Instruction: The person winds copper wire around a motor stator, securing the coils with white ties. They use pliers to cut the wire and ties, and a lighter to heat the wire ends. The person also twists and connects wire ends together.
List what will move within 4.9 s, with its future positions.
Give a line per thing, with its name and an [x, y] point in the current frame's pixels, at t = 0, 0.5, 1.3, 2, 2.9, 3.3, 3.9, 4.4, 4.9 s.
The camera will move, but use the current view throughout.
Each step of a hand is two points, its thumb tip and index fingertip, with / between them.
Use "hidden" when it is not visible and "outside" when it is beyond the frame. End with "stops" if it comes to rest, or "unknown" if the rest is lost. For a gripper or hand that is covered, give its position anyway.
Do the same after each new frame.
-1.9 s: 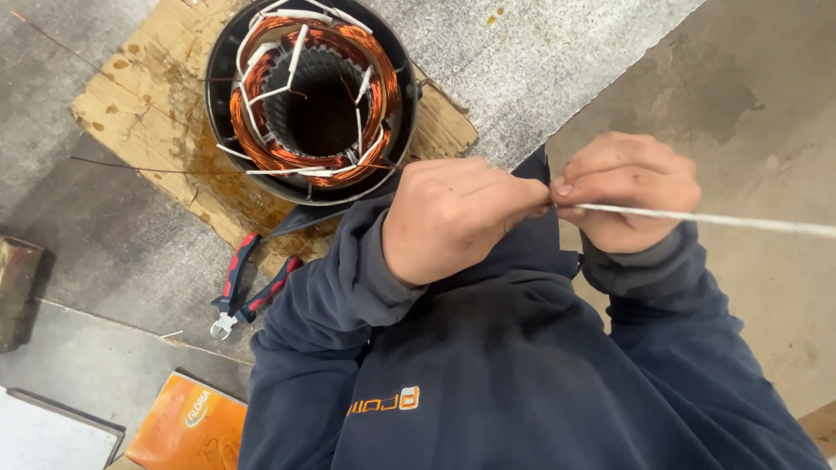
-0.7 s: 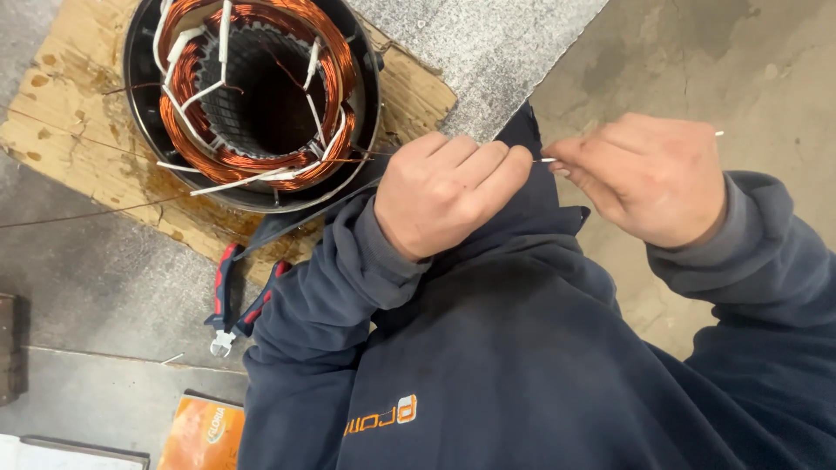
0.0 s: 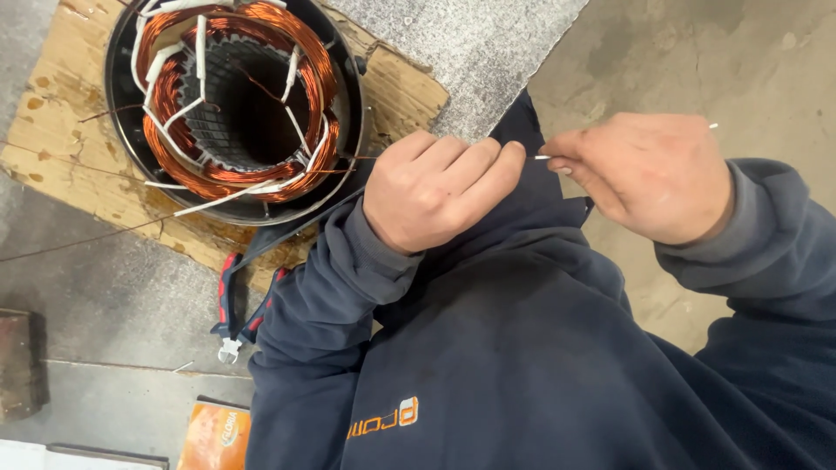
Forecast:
white insulating sleeve: [543, 158] [692, 133] [667, 128] [511, 146] [510, 127] [514, 128] [519, 130] [520, 134] [513, 139]
copper lead wire: [529, 158] [533, 156] [508, 151] [489, 142] [464, 135] [464, 138] [490, 129] [497, 134] [495, 136]
left hand: [489, 164]/[511, 143] [502, 162]/[521, 141] [475, 158]/[483, 144] [454, 152]/[467, 134] [510, 270]/[515, 238] [503, 358]/[527, 331] [450, 154]/[462, 118] [452, 158]/[469, 123] [461, 154]/[476, 118]
right hand: [556, 167]/[553, 145] [548, 164]/[545, 148] [527, 157]/[525, 145] [523, 155]/[519, 139] [522, 140]/[518, 119] [523, 136]/[519, 118] [529, 140]/[526, 119] [528, 141]/[524, 124] [517, 145]/[514, 129]

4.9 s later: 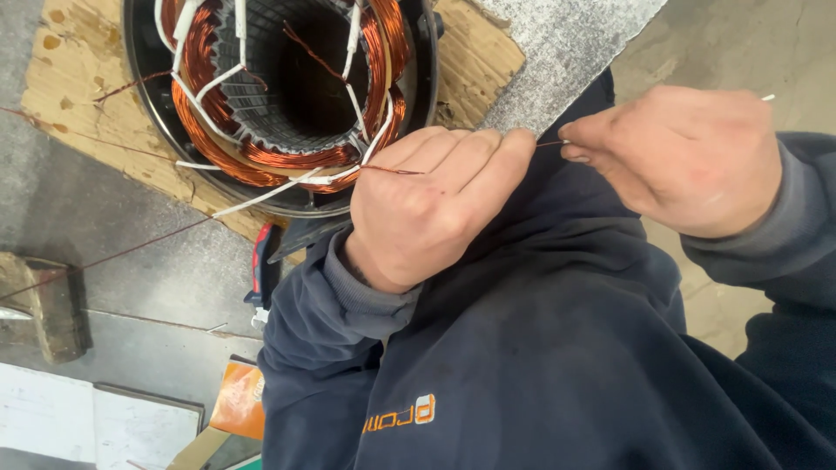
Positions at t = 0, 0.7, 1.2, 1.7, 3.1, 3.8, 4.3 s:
white insulating sleeve: [567, 142] [560, 146] [553, 156] [556, 146] [534, 150] [531, 162] [520, 160]
copper lead wire: [546, 144] [537, 148] [544, 154] [538, 147] [512, 151] [516, 161] hidden
left hand: [499, 166]/[525, 126] [493, 160]/[515, 136] [513, 164]/[533, 137] [512, 174]/[525, 137] [458, 173]/[487, 134] [484, 171]/[497, 144] [484, 174]/[502, 138]
right hand: [571, 149]/[571, 132] [572, 157]/[567, 133] [565, 162]/[565, 146] [562, 157]/[565, 133] [548, 159]/[546, 136] [547, 165]/[543, 148] [528, 166]/[531, 145]

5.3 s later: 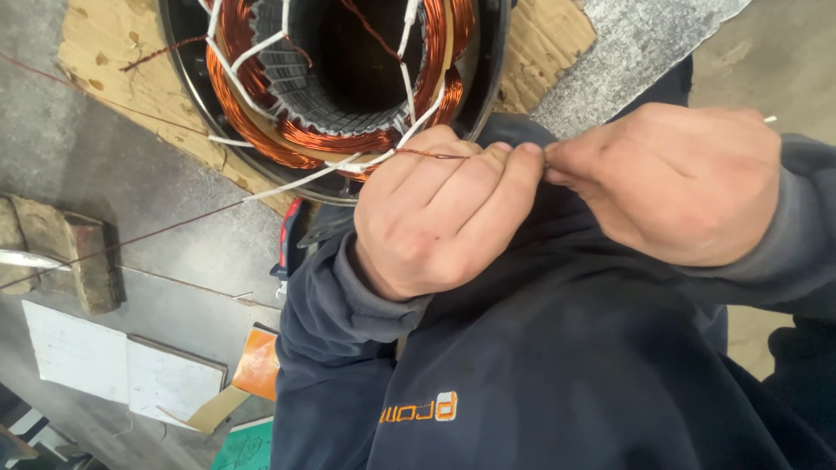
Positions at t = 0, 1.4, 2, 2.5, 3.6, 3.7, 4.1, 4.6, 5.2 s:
white insulating sleeve: [769, 120] [535, 163] [749, 117] [638, 179] [646, 173] [661, 177] [692, 208] [598, 316] [583, 291]
left hand: [500, 155]/[528, 137] [465, 167]/[490, 142] [482, 166]/[506, 141] [488, 184]/[532, 172] [524, 206]/[540, 203] [530, 210]/[544, 208] [528, 210]/[554, 205] [494, 239]/[525, 237] [475, 244]/[509, 245]
right hand: [560, 164]/[560, 152] [556, 171]/[550, 151] [545, 161]/[532, 149] [721, 180]/[750, 152] [770, 128]/[766, 113] [778, 141]/[777, 109] [739, 217]/[758, 184] [628, 396]/[696, 415] [573, 353]/[620, 372]

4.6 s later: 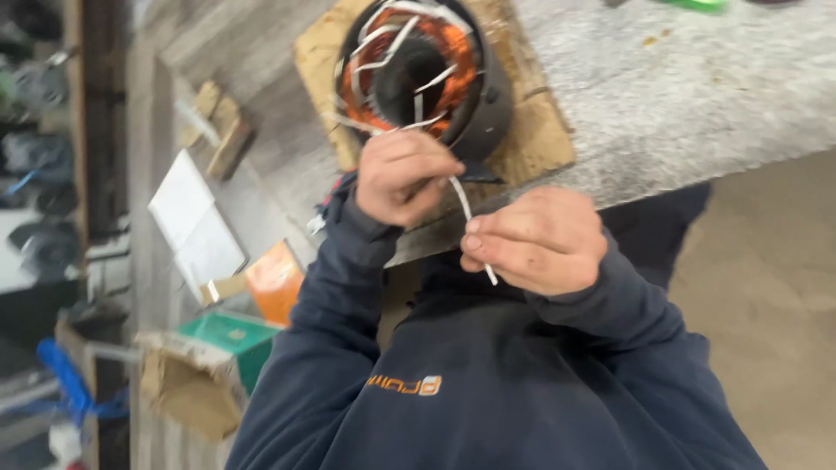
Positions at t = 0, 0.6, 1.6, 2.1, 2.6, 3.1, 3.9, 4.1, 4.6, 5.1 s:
white insulating sleeve: [468, 217] [469, 208] [553, 121] [556, 113] [502, 134] [543, 97] [533, 93] [481, 131] [463, 144] [460, 154]
copper lead wire: hidden hidden [444, 154] [445, 155] [443, 154] [449, 151] [447, 146] [431, 153] [421, 149] hidden
left hand: [441, 173]/[454, 167] [430, 178]/[445, 170] [407, 178]/[404, 152] [405, 175]/[399, 155] [410, 169]/[405, 152] [409, 172]/[403, 152] [414, 166]/[410, 141] stops
right hand: [458, 254]/[477, 241] [445, 235]/[456, 219] [472, 147]/[484, 134] [488, 143]/[492, 132] [484, 146]/[479, 134] [492, 133]/[490, 135] [472, 139]/[474, 134] [482, 182]/[486, 179] [486, 138]/[461, 136] [485, 137]/[458, 137]

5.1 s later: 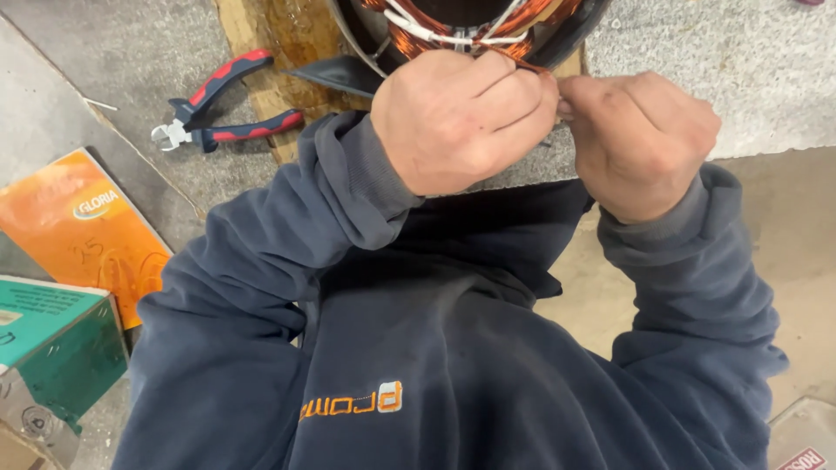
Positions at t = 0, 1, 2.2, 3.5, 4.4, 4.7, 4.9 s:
white insulating sleeve: [559, 111] [544, 137] [549, 130] [549, 130] [548, 139] [543, 134] [539, 130]
left hand: [514, 109]/[543, 84] [498, 116]/[525, 105] [518, 126]/[545, 99] [521, 126]/[563, 98] [506, 143]/[541, 111] [513, 133]/[545, 110] [492, 135]/[532, 108]
right hand: [589, 97]/[575, 87] [550, 144]/[559, 136] [546, 134]/[568, 134] [556, 134]/[576, 137] [555, 142]/[573, 142] [544, 138]/[564, 133] [540, 138]/[563, 133]

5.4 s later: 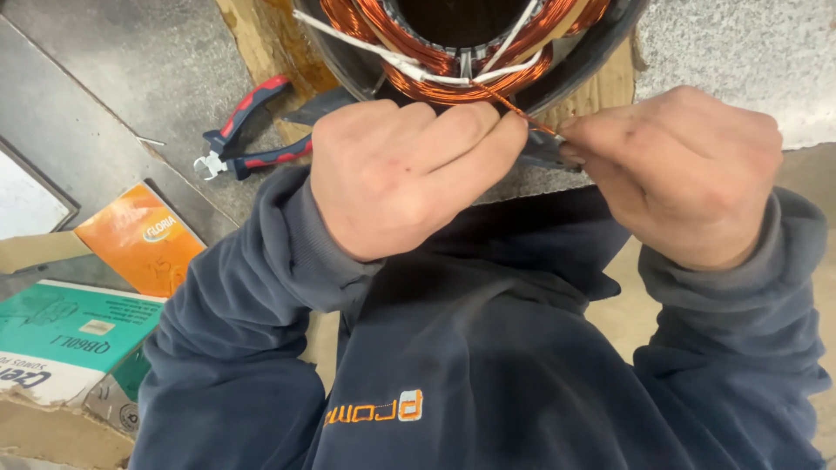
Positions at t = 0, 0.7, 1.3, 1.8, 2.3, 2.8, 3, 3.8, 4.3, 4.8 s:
white insulating sleeve: [560, 137] [557, 151] [565, 149] [564, 146] [651, 181] [668, 255] [654, 273] [640, 270] [573, 216] [540, 204]
copper lead wire: hidden [556, 142] [564, 138] [563, 151] [563, 162] hidden hidden hidden hidden hidden
left hand: [484, 152]/[519, 113] [490, 150]/[528, 126] [514, 132]/[540, 124] [529, 142]/[570, 122] [539, 144]/[571, 147] [567, 165]/[607, 166] [566, 170]/[611, 173] [564, 161]/[604, 162] [543, 154]/[565, 147] [544, 157]/[556, 147]
right hand: [574, 137]/[579, 130] [568, 149]/[579, 139] [563, 149]/[584, 137] [563, 152]/[593, 130] [686, 213]/[696, 168] [695, 303]/[731, 288] [670, 328]/[723, 329] [642, 318]/[719, 349] [596, 181]/[622, 152] [568, 152]/[592, 127]

